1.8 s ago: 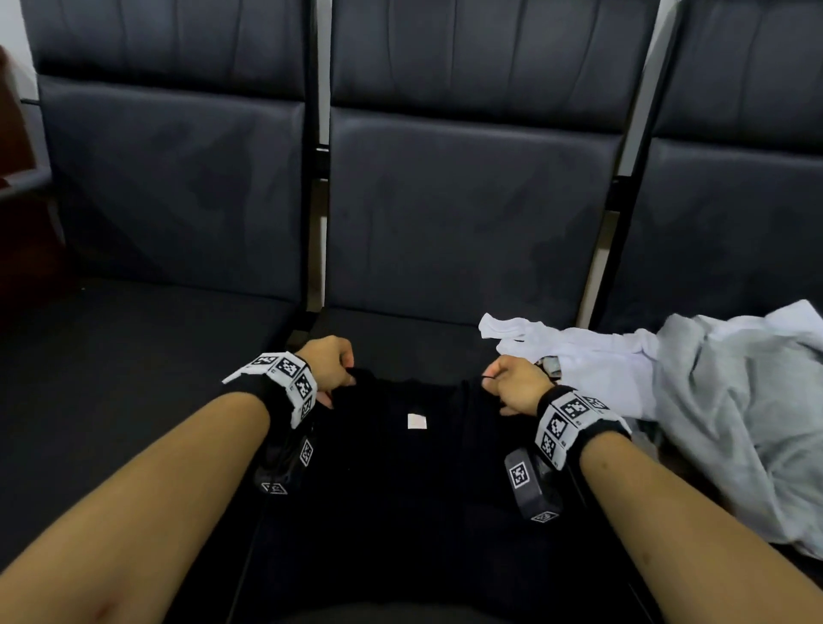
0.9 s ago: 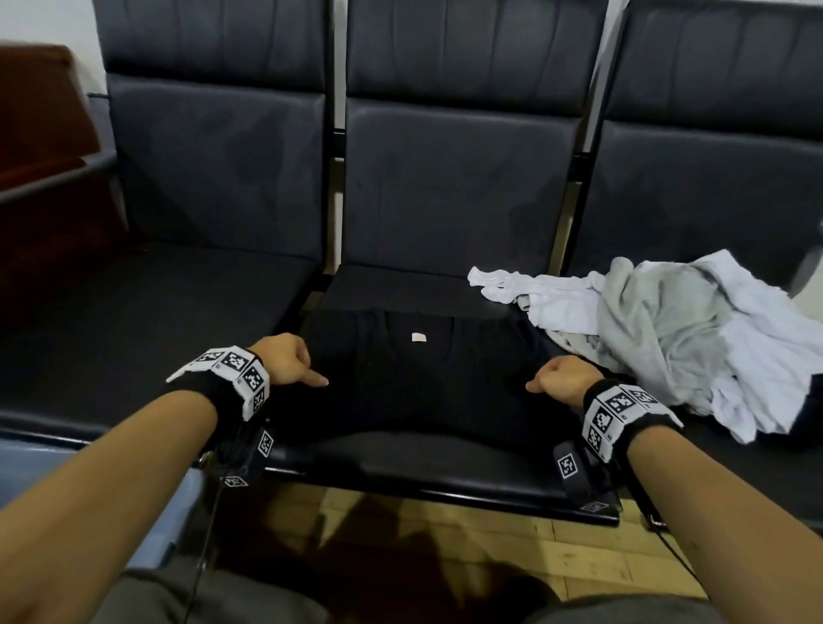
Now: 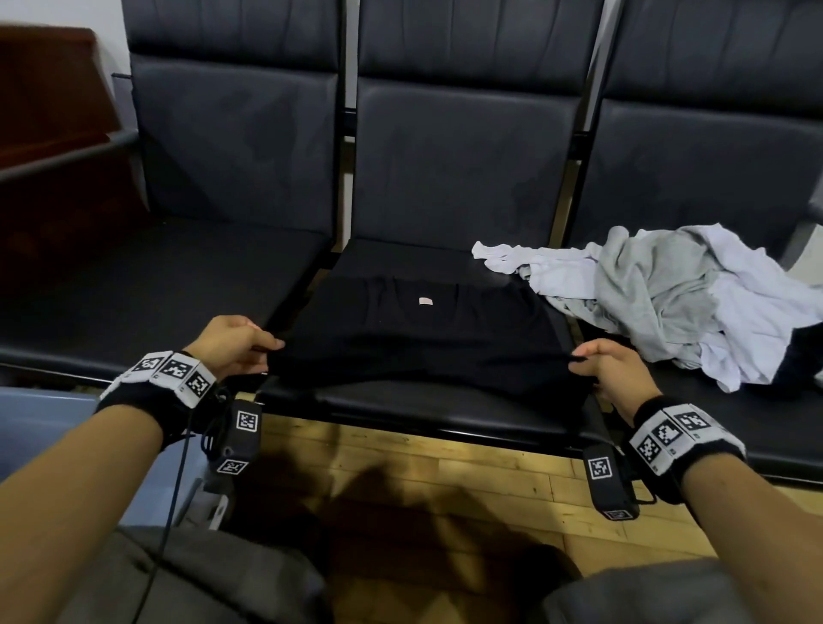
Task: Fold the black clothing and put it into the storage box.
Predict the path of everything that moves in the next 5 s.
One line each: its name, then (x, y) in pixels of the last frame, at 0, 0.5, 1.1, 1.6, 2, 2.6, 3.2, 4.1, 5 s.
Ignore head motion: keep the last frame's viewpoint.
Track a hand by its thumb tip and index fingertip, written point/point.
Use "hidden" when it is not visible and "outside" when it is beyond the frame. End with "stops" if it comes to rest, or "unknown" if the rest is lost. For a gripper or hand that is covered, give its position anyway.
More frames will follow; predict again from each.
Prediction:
black tank top: (422, 338) (421, 347) (427, 351) (428, 343) (429, 352) (425, 375) (427, 371) (430, 321) (423, 317)
left hand: (281, 348)/(266, 337) (253, 376)/(257, 373) (289, 409)/(262, 408) (276, 324)/(266, 334) (272, 338)/(258, 343) (281, 404)/(256, 411) (245, 407)/(250, 419) (284, 295)/(301, 280) (302, 260)/(294, 274)
right hand: (571, 370)/(575, 361) (586, 397)/(579, 388) (570, 427)/(585, 420) (592, 375)/(598, 374) (594, 376)/(608, 371) (600, 434)/(608, 435) (605, 402)/(610, 382) (582, 311)/(572, 284) (554, 291)/(561, 296)

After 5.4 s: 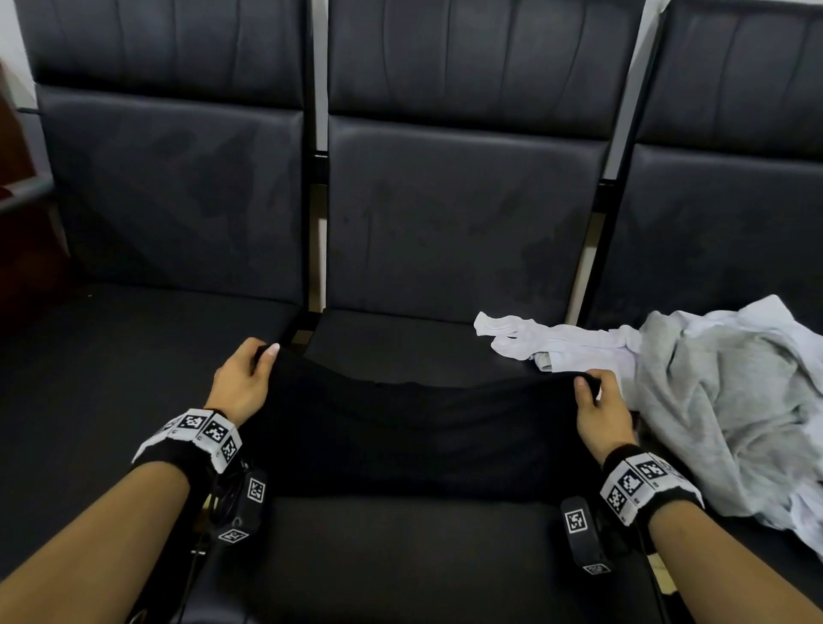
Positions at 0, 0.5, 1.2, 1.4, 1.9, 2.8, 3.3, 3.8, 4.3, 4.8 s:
black tank top: (418, 440) (420, 435) (408, 424) (409, 425) (408, 424) (418, 385) (451, 436) (467, 467) (414, 481) (415, 486)
left hand: (275, 345)/(275, 358) (294, 380)/(267, 379) (444, 464)/(417, 413) (445, 470)/(418, 415) (408, 478)/(424, 436) (331, 278)/(346, 271) (348, 290)/(379, 294) (355, 299)/(402, 324) (333, 422)/(331, 434) (387, 491)/(350, 498)
right hand: (580, 378)/(582, 379) (553, 395)/(577, 396) (431, 383)/(434, 360) (428, 399)/(426, 375) (424, 403)/(431, 401) (505, 303)/(499, 246) (547, 286)/(548, 253) (568, 292)/(559, 249) (493, 429)/(494, 432) (467, 506)/(493, 496)

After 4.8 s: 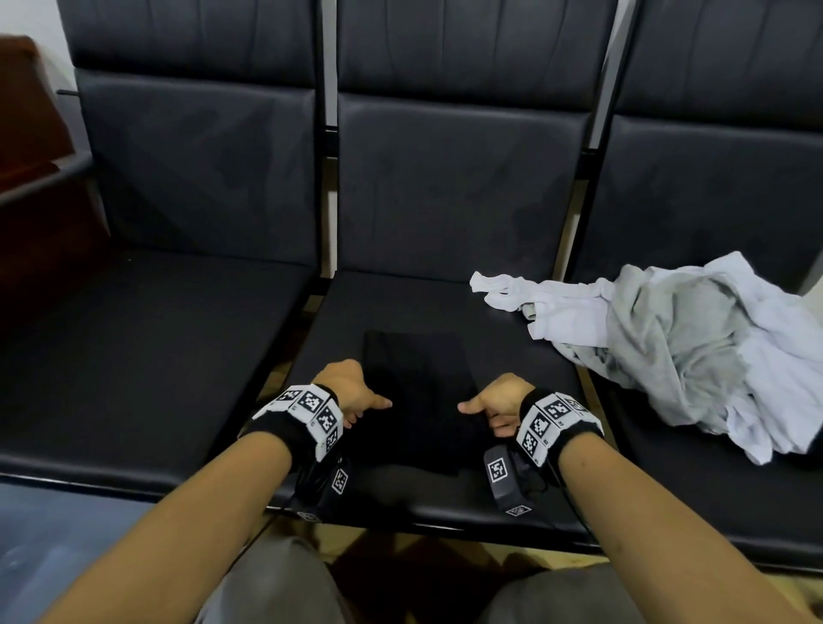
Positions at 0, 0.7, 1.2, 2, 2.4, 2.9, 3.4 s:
black tank top: (418, 401) (419, 392) (414, 396) (417, 390) (410, 386) (187, 376) outside
left hand: (395, 403)/(365, 409) (370, 386)/(365, 385) (354, 414)/(349, 394) (397, 369)/(373, 385) (379, 363)/(370, 379) (106, 356)/(121, 366) outside
right hand: (460, 417)/(481, 408) (464, 397)/(460, 392) (461, 428)/(459, 411) (430, 386)/(453, 397) (426, 371)/(448, 385) (200, 342)/(215, 338) outside

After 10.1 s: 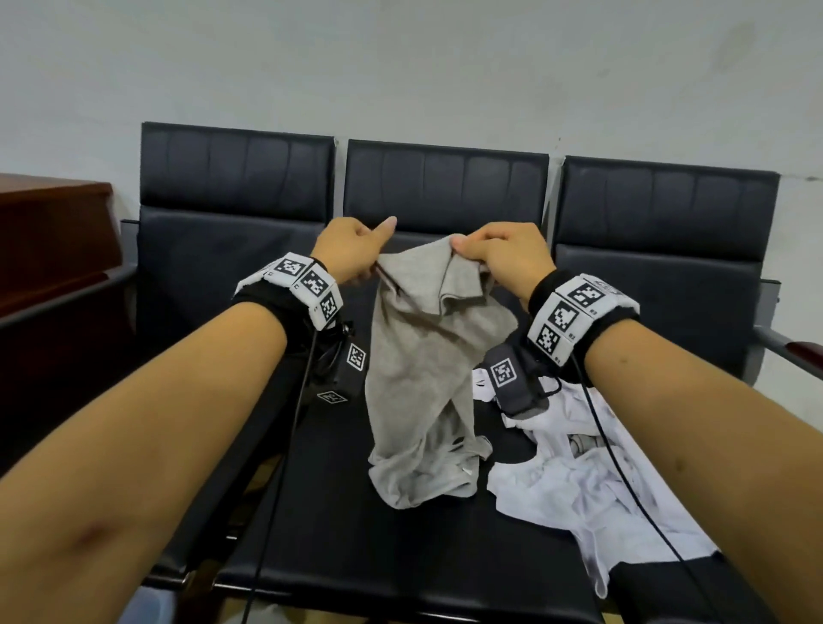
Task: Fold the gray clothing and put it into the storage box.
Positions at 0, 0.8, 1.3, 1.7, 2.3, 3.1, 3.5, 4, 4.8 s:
gray tank top: (427, 360) (428, 352) (393, 354) (408, 341) (435, 357) (395, 360) (424, 369) (419, 369) (418, 388)
left hand: (398, 217)/(382, 255) (316, 275)/(333, 283) (295, 231)/(261, 230) (294, 282)/(260, 265) (438, 276)/(429, 235) (416, 254)/(397, 257) (424, 326)/(416, 302) (296, 294)/(300, 303) (312, 280)/(326, 274)
right hand: (448, 239)/(458, 251) (522, 226)/(535, 265) (496, 312)/(488, 299) (493, 224)/(496, 249) (422, 233)/(425, 253) (421, 299)/(426, 288) (455, 253)/(445, 248) (547, 281)/(540, 292) (505, 298)/(489, 310)

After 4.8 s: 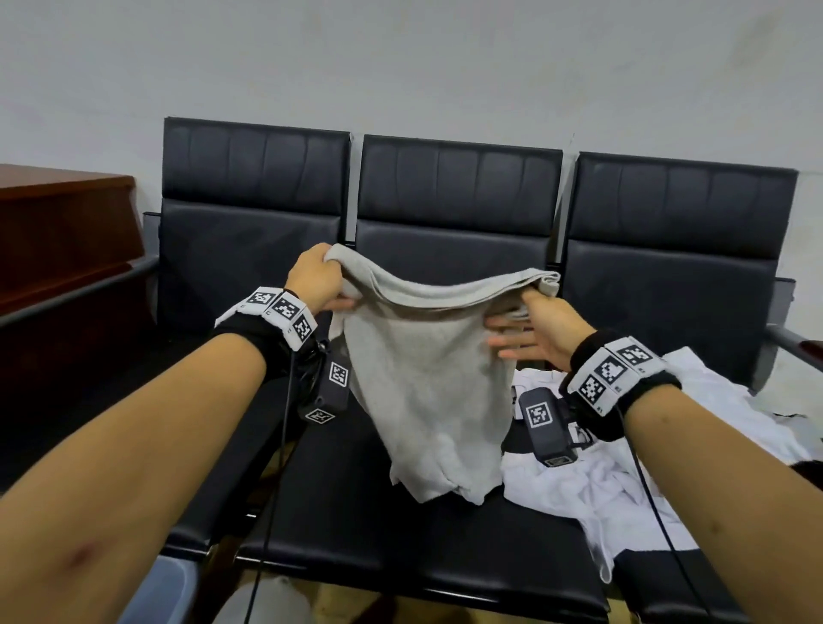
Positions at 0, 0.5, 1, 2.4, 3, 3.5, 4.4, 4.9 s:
gray tank top: (435, 373) (460, 239) (437, 318) (433, 407) (412, 485) (409, 476) (409, 479) (406, 470)
left hand: (333, 270)/(346, 265) (365, 139)/(388, 105) (372, 169)/(382, 123) (329, 282)/(331, 276) (326, 411)/(321, 415) (332, 373)/(331, 374) (334, 394)/(327, 381) (315, 456)/(295, 456)
right hand: (518, 290)/(502, 302) (602, 169)/(620, 112) (562, 179)/(579, 119) (584, 344)/(570, 343) (518, 439)/(520, 446) (490, 392)/(499, 406) (496, 400)/(512, 405) (509, 455)/(525, 451)

